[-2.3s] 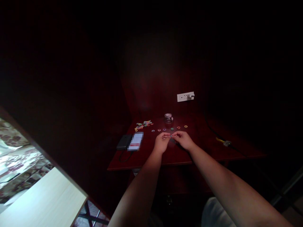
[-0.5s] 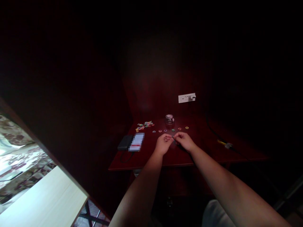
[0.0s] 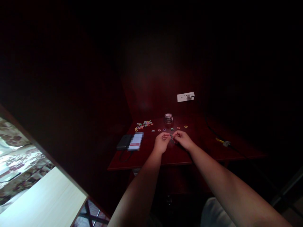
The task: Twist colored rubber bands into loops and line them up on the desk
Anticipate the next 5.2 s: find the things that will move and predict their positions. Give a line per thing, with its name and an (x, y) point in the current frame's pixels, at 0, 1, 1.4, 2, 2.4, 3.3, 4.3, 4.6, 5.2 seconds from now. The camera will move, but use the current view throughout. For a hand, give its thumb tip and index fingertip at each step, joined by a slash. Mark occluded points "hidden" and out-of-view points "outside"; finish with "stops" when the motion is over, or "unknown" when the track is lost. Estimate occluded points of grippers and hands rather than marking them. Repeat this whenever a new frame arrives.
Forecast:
left hand: (172, 137)/(170, 135) (170, 136)/(171, 135) (171, 138)/(171, 136) (171, 138)/(170, 136) (170, 138)/(170, 136) (168, 139)/(168, 136) (166, 140)/(165, 138) (166, 140)/(165, 138) (163, 143)/(165, 140)
right hand: (173, 137)/(174, 137) (173, 136)/(174, 137) (172, 138)/(174, 138) (172, 138)/(173, 137) (172, 137)/(173, 136) (176, 133)/(176, 133) (173, 140)/(170, 137) (174, 139)/(171, 137) (173, 140)/(168, 141)

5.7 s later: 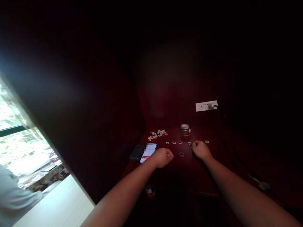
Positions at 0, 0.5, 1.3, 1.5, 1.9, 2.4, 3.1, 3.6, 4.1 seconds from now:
red rubber band: hidden hidden hidden hidden (167, 134) (173, 128) (192, 157) (191, 162) (192, 162)
left hand: (171, 158)/(174, 158) (157, 137)/(157, 137) (163, 133)/(164, 132) (167, 135)/(167, 135) (167, 134)/(167, 135) (173, 128)/(173, 129) (191, 161)/(187, 157) (193, 165)/(190, 161) (191, 162)/(189, 161)
right hand: (193, 145)/(192, 148) (189, 143)/(190, 147) (187, 144)/(188, 147) (187, 144)/(188, 147) (187, 144)/(187, 147) (186, 146)/(186, 149) (193, 159)/(190, 154) (192, 161)/(191, 161) (191, 161)/(193, 160)

